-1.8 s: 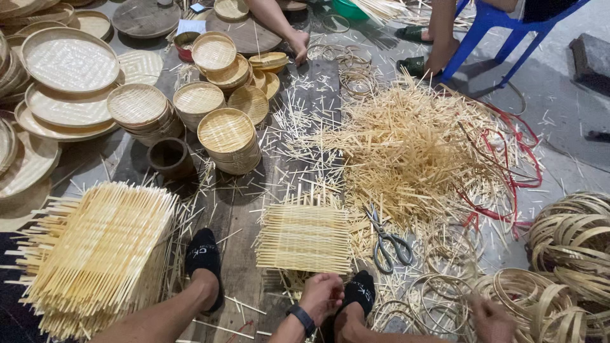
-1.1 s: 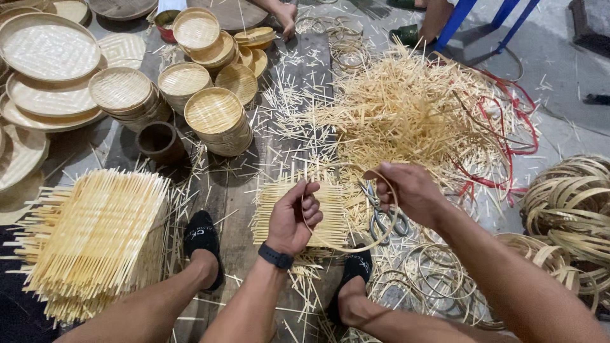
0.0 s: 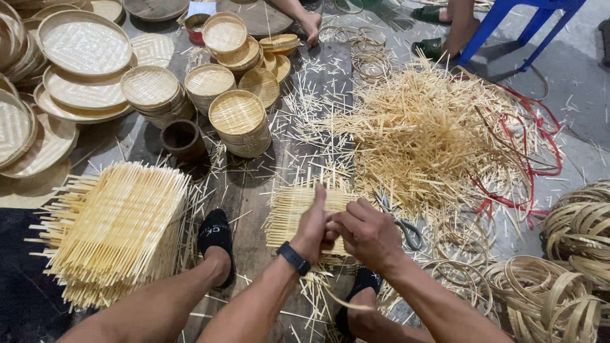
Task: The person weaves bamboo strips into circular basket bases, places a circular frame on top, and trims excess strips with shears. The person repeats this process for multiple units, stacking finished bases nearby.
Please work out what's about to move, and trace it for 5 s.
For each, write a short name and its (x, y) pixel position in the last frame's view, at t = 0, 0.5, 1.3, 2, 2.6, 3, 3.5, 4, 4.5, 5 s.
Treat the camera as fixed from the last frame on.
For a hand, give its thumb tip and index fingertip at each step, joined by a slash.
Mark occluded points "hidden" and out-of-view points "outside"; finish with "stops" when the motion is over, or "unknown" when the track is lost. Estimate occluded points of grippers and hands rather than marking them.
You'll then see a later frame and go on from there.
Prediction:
thin bamboo ring: (345, 257) (325, 208) (332, 225) (324, 204) (331, 215) (330, 220) (311, 206) (305, 222) stops
left hand: (315, 185)/(326, 222) (285, 169)/(291, 183) (321, 184)/(316, 197) (275, 169)/(276, 188) (292, 177)/(294, 194) (297, 184)/(291, 201) (279, 195)/(282, 195) (280, 219)/(276, 215) stops
right hand: (331, 223)/(336, 217) (348, 202)/(354, 200) (362, 192)/(365, 216) (372, 192)/(357, 208) (376, 180)/(360, 198) (364, 185)/(373, 204) (339, 202)/(341, 202) (333, 218)/(336, 215) stops

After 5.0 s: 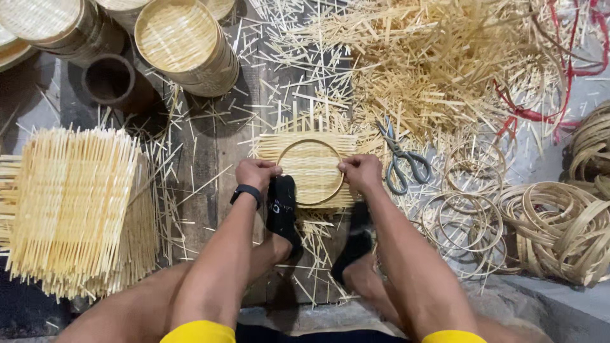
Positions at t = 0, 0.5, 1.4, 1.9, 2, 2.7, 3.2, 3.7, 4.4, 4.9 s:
woven bamboo mat: (309, 170) (309, 170) (324, 156) (312, 171) (311, 175) (324, 173) (311, 183) (319, 180) (317, 177) (322, 173)
metal shears: (400, 157) (400, 157) (400, 157) (400, 157) (400, 157) (400, 157) (389, 174) (411, 195) (375, 182) (358, 181)
round wooden mold: hidden hidden hidden hidden hidden (314, 160) (310, 182) (314, 183) (313, 180) (320, 178)
left hand: (278, 169)/(271, 165) (281, 152)/(278, 144) (311, 143)/(312, 140) (308, 142)/(304, 149) (308, 144)/(303, 153) (308, 189)/(315, 184) (332, 191)/(287, 162) (323, 193)/(312, 154) (319, 199)/(316, 162) (339, 198)/(332, 168)
right hand: (341, 166)/(345, 164) (322, 181)/(340, 149) (304, 207)/(302, 172) (314, 145)/(314, 146) (315, 147)/(317, 151) (431, 174)/(444, 180) (398, 204)/(409, 187) (396, 203)/(395, 213) (363, 194)/(372, 210) (367, 192)/(382, 187)

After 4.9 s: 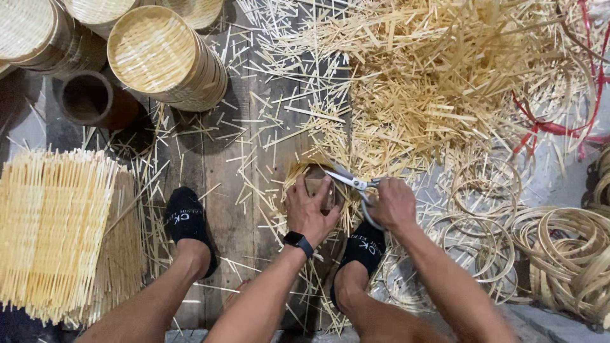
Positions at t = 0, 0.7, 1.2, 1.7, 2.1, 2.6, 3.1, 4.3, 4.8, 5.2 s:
woven bamboo mat: (316, 189) (319, 192) (313, 194) (313, 197) (314, 198) (317, 195) (315, 199) (315, 204) (323, 208) (326, 208)
thin bamboo ring: hidden hidden hidden hidden hidden hidden hidden (315, 204) (323, 208) (326, 208)
metal shears: (360, 187) (370, 185) (371, 190) (366, 189) (365, 184) (357, 184) (355, 184) (410, 170) (419, 175) (419, 175)
round wooden mold: (317, 189) (323, 195) (313, 196) (315, 198) (318, 199) (319, 196) (318, 201) (316, 204) (323, 212) (325, 209)
left hand: (336, 210)/(330, 178) (326, 223)/(340, 198) (335, 215)/(301, 180) (324, 217)/(310, 178) (317, 221)/(322, 182) (330, 218)/(329, 185) (324, 226)/(334, 200) (306, 184)/(293, 170) (318, 181)/(316, 176) (297, 184)/(292, 182)
right hand: (369, 199)/(385, 194) (375, 198)/(393, 185) (375, 201)/(388, 185) (367, 197)/(385, 183) (371, 201)/(386, 187) (364, 190)/(375, 195) (369, 193)/(379, 182) (394, 189)/(424, 191) (347, 198)/(352, 198) (407, 168)/(406, 167)

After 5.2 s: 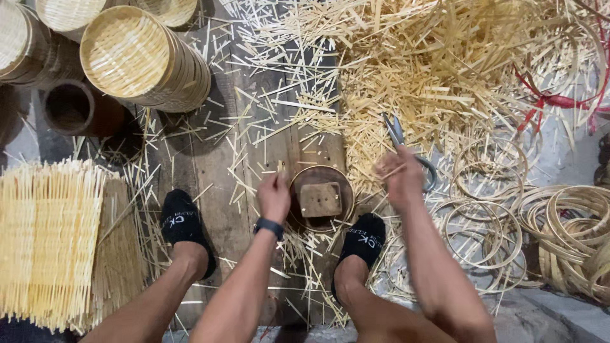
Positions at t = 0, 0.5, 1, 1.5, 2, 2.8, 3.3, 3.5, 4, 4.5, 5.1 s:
woven bamboo mat: (321, 198) (324, 198) (313, 183) (329, 175) (303, 181) (190, 45) (146, 40) (152, 40) (145, 30) stops
thin bamboo ring: (321, 198) (324, 198) (313, 183) (329, 175) (303, 181) (190, 45) (146, 40) (152, 40) (145, 30) stops
round wooden mold: (320, 199) (324, 197) (313, 182) (342, 179) (371, 193) (351, 215) (347, 221) (346, 217) (325, 181) (314, 168) (314, 168)
woven bamboo mat: (46, 240) (46, 240) (46, 240) (46, 240) (46, 240) (46, 240) (46, 240) (46, 240) (46, 240) (65, 214) (177, 188)
left hand: (289, 176)/(285, 174) (295, 194)/(290, 196) (301, 203)/(305, 207) (322, 178)/(315, 168) (276, 156)/(278, 166) (210, 105)/(219, 87) (183, 90)/(187, 72) (183, 84)/(192, 71) (292, 176)/(294, 173) (137, 214)/(110, 217) (232, 194)/(232, 204)
right hand: (398, 152)/(398, 150) (353, 189)/(353, 194) (338, 194)/(340, 197) (335, 189)/(342, 177) (391, 198)/(375, 185) (370, 219)/(366, 197) (366, 221)/(362, 202) (365, 219)/(359, 198) (356, 171)/(347, 172) (357, 186)/(353, 194) (387, 155)/(355, 162)

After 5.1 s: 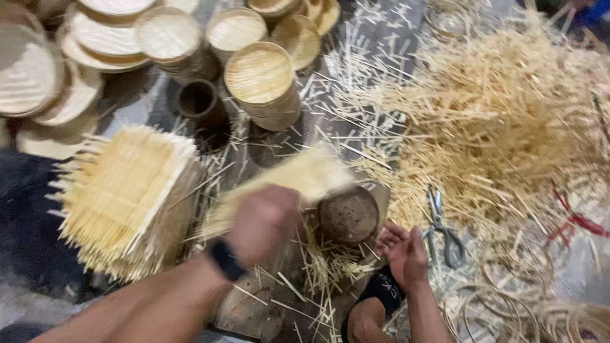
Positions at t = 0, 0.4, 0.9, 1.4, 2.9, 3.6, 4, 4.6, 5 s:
woven bamboo mat: (281, 189) (361, 214) (357, 221) (353, 220) (349, 234) stops
thin bamboo ring: hidden hidden hidden hidden hidden (419, 338) (397, 256) (370, 245) (357, 210)
left hand: (290, 214)/(288, 222) (343, 242)/(337, 215) (314, 218)/(312, 213) (345, 251)/(329, 242) (371, 290)/(371, 292) (384, 224)/(371, 276) (348, 202)/(380, 216) (342, 192)/(331, 209) (318, 194)/(317, 191)
right hand: (418, 229)/(387, 227) (382, 231)/(385, 222) (378, 234)/(380, 227) (373, 232)/(376, 226) (529, 334)/(524, 313) (393, 284)/(402, 276) (424, 226)/(434, 212) (424, 214)/(428, 241) (392, 220)/(396, 219)

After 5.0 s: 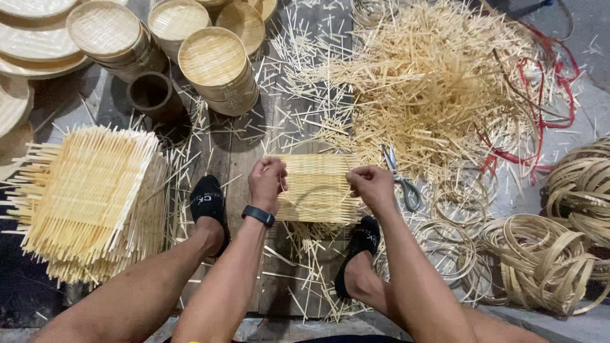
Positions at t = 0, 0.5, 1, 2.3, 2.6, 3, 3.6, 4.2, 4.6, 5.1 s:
woven bamboo mat: (315, 189) (315, 189) (315, 189) (318, 174) (315, 186) (315, 186) (317, 171) (311, 178) (313, 182) (303, 183)
thin bamboo ring: (318, 173) (308, 190) (309, 191) (314, 196) (311, 200) (310, 198) (316, 193) (310, 195) (310, 197) (301, 196)
left hand: (281, 165)/(280, 162) (280, 189)/(275, 187) (281, 190)/(277, 187) (306, 170)/(307, 166) (310, 171)/(308, 167) (311, 169)/(311, 164) (309, 165)/(308, 166) (306, 163)/(308, 166) (307, 163)/(295, 157) (276, 182)/(274, 186)
right hand: (349, 176)/(353, 176) (336, 187)/(340, 183) (336, 187)/(340, 184) (294, 221)/(300, 187) (301, 234)/(314, 227) (314, 223)/(314, 217) (302, 212)/(301, 189) (317, 167)/(314, 164) (318, 158)/(315, 163) (278, 166)/(287, 170)

